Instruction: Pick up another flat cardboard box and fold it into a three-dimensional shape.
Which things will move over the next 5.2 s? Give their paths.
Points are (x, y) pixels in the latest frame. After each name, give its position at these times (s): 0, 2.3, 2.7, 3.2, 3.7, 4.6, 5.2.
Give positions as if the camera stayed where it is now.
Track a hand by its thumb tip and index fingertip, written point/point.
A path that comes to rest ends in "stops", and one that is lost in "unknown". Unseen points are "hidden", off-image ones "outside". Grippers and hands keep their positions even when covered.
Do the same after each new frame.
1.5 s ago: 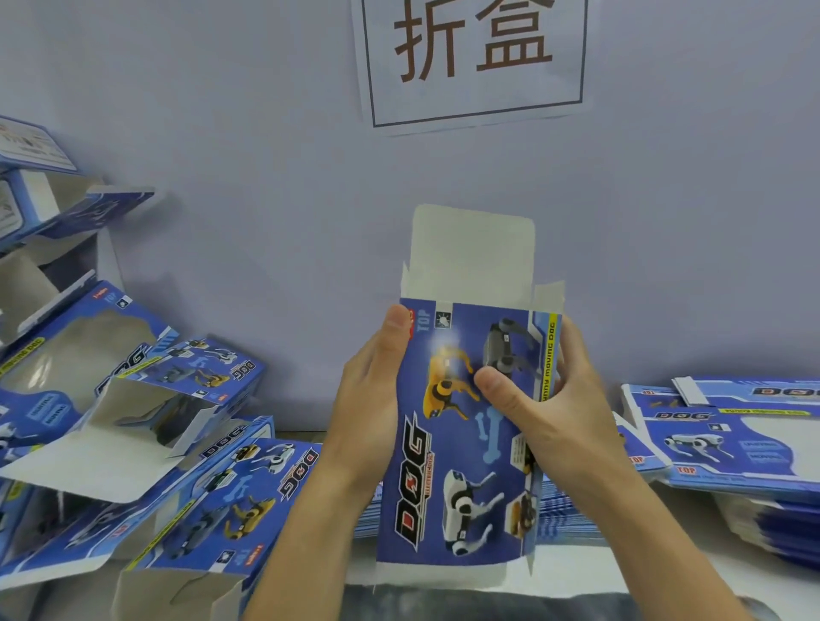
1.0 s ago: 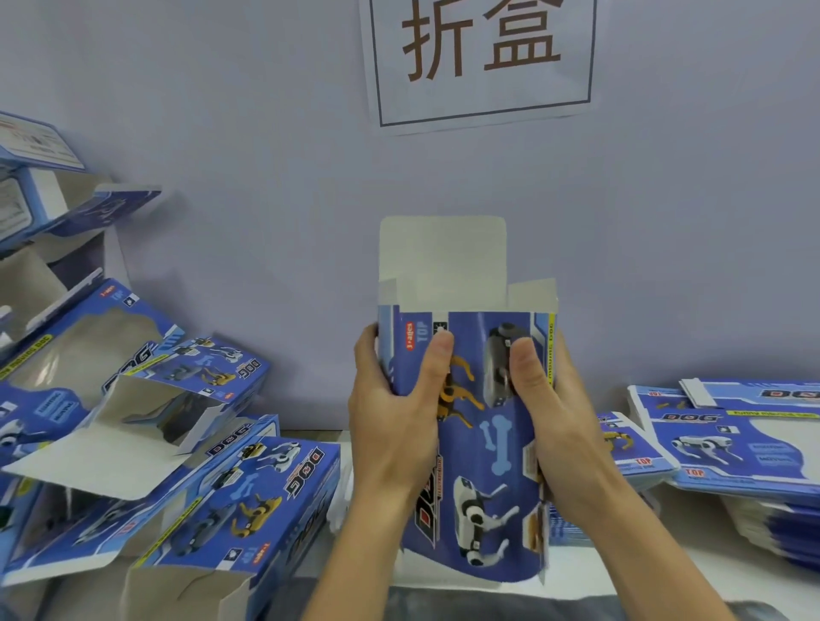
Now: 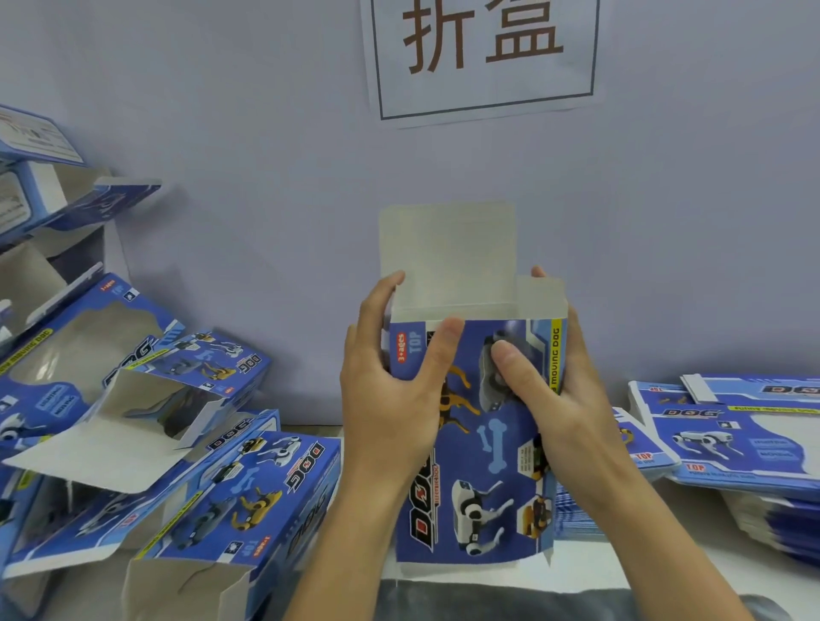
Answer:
blue robot dog cardboard box: (477, 435) (451, 523) (474, 531) (442, 544) (458, 510) (475, 412) (476, 439)
left hand: (458, 313)/(412, 270) (413, 380)/(425, 366) (453, 364)/(452, 348) (441, 396)/(449, 371) (406, 368)/(425, 356) (441, 286)/(405, 257) (444, 306)/(445, 326)
right hand: (503, 343)/(538, 263) (490, 377)/(473, 377) (507, 378)/(488, 369) (498, 392)/(485, 380) (544, 362)/(544, 342) (510, 310)/(528, 218) (548, 302)/(526, 333)

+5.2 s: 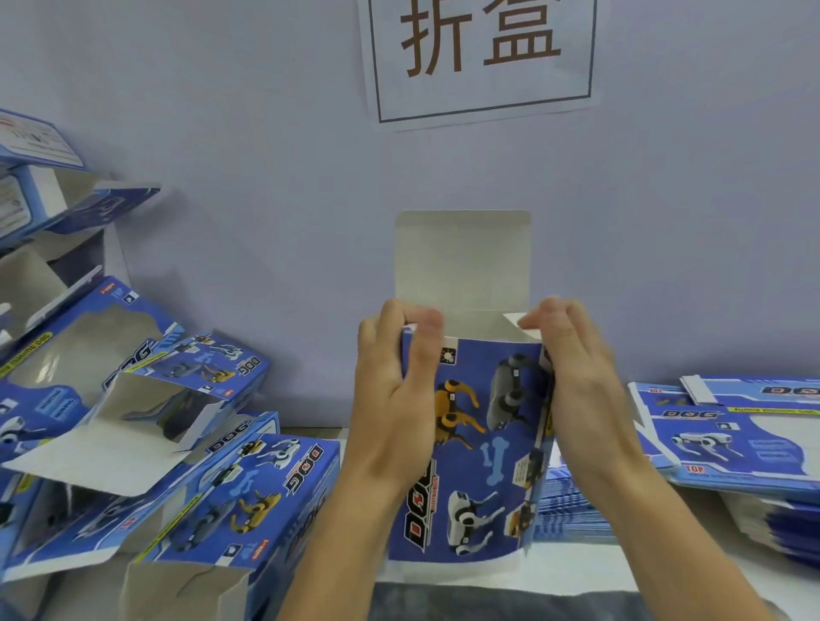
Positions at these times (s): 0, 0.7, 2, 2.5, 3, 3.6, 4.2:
blue robot dog cardboard box: (474, 442) (465, 446) (458, 444) (460, 443) (462, 444) (458, 441) (373, 362)
left hand: (441, 309)/(443, 328) (382, 310)/(422, 319) (411, 303)/(435, 322) (428, 315)/(431, 321) (458, 353)/(440, 329) (444, 344)/(440, 331) (298, 292)/(278, 306)
right hand: (545, 304)/(523, 335) (564, 317)/(505, 311) (527, 310)/(496, 314) (511, 322)/(505, 328) (518, 342)/(498, 324) (516, 359)/(518, 349) (427, 353)/(425, 331)

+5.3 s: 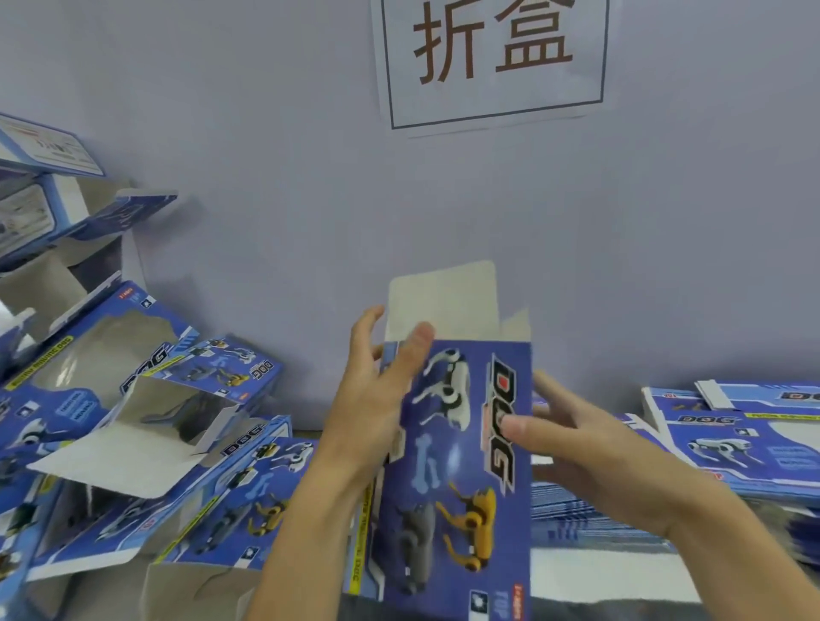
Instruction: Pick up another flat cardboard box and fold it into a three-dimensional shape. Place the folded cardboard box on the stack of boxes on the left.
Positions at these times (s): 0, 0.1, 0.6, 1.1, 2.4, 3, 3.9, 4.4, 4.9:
blue robot dog cardboard box: (451, 474) (452, 481) (497, 485) (485, 513) (489, 499) (490, 538) (549, 553) (572, 445) (476, 365)
left hand: (435, 324)/(395, 296) (446, 350)/(410, 315) (509, 375)/(475, 345) (414, 393)/(428, 386) (403, 353)/(427, 341) (435, 415)/(448, 409) (458, 400)/(463, 373) (464, 410)/(467, 386) (396, 352)/(401, 347)
right hand: (495, 426)/(477, 370) (482, 434)/(477, 380) (545, 355)/(538, 337) (510, 390)/(490, 403) (531, 385)/(546, 320) (507, 402)/(498, 423) (521, 404)/(510, 393) (717, 362)/(736, 349) (551, 362)/(522, 352)

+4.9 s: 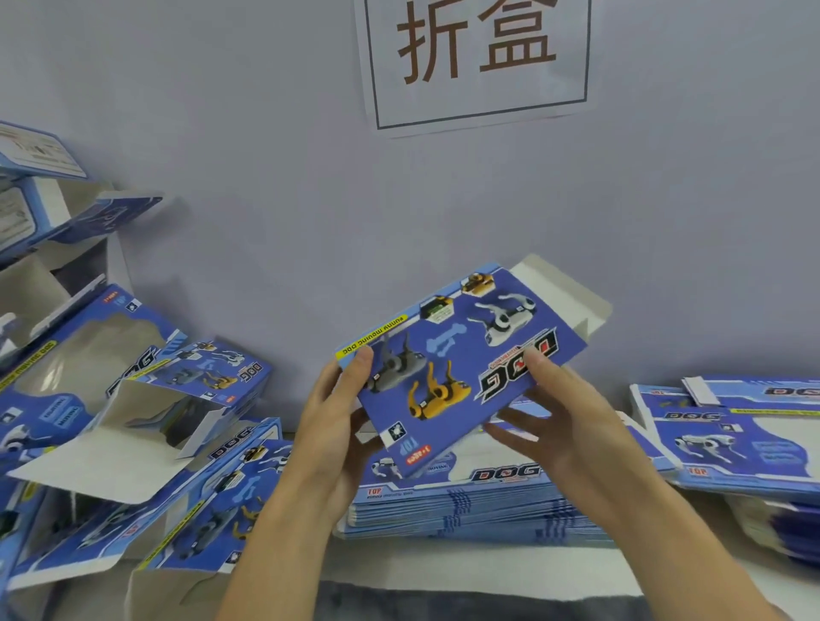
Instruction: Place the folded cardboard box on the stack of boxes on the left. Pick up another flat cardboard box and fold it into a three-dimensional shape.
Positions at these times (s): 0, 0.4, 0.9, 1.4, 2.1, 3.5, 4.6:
blue robot dog cardboard box: (461, 365) (400, 324) (78, 109) (147, 446) stops
blue robot dog cardboard box: hidden hidden hidden hidden hidden (487, 385) (510, 398)
left hand: (378, 353)/(385, 347) (313, 348)/(360, 340) (133, 284)/(220, 277) (459, 524)/(440, 447) (443, 481)/(439, 441) (439, 384)/(441, 388) (420, 371)/(441, 385)
right hand: (532, 361)/(505, 351) (533, 393)/(520, 372) (504, 438)/(492, 419) (471, 493)/(471, 445) (482, 471)/(475, 438) (544, 354)/(564, 284) (586, 347)/(605, 337)

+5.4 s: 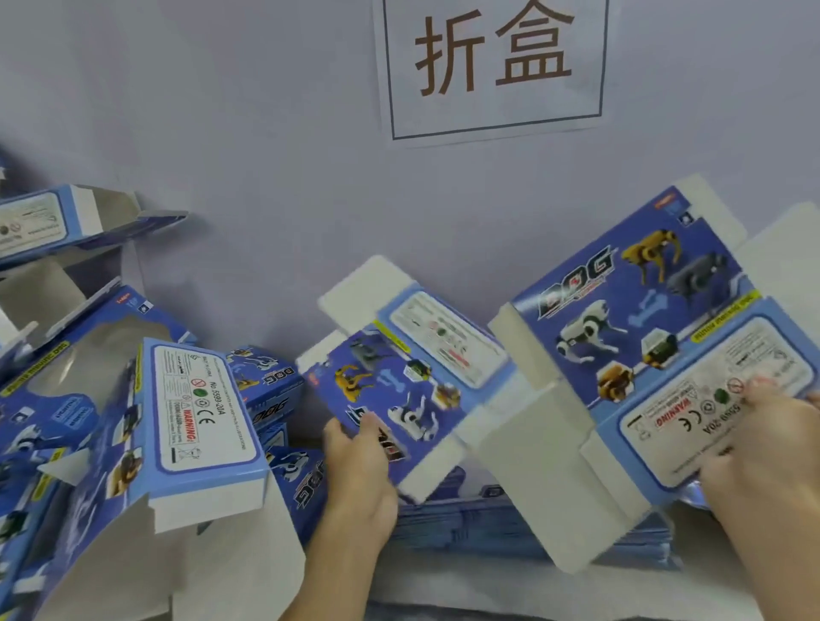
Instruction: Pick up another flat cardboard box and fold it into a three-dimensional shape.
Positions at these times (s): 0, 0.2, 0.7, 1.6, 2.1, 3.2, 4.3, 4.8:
blue robot dog cardboard box: (584, 387) (598, 382) (527, 376) (494, 442) (473, 474) (502, 460) (469, 421) (509, 445)

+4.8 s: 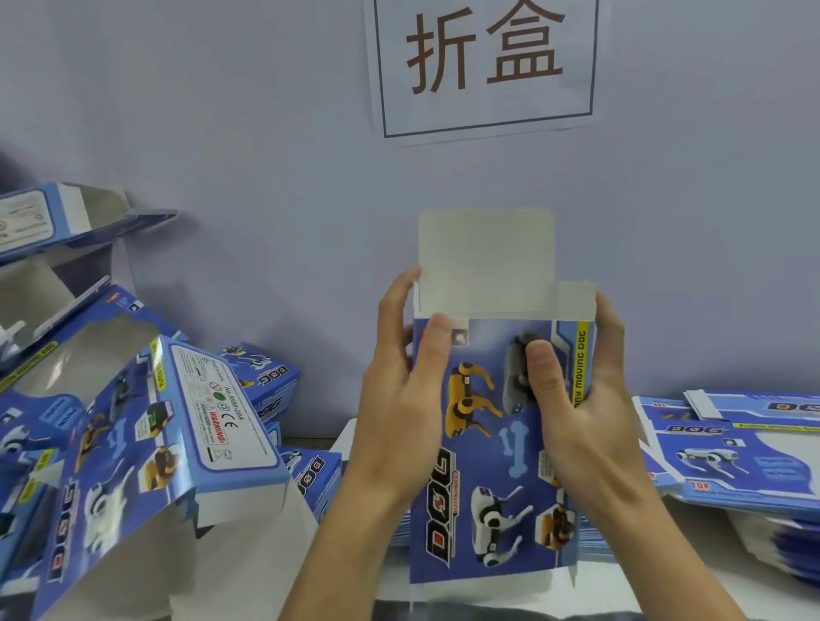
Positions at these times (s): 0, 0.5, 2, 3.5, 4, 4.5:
blue robot dog cardboard box: (497, 442) (466, 454) (526, 370) (449, 553) (447, 541) (481, 459)
left hand: (441, 305)/(421, 252) (410, 307)/(425, 307) (376, 326)/(400, 315) unknown
right hand: (549, 347)/(582, 276) (490, 358)/(506, 301) (661, 285)/(646, 263) (483, 414)/(478, 389) (519, 366)/(488, 373) (548, 351)/(531, 306)

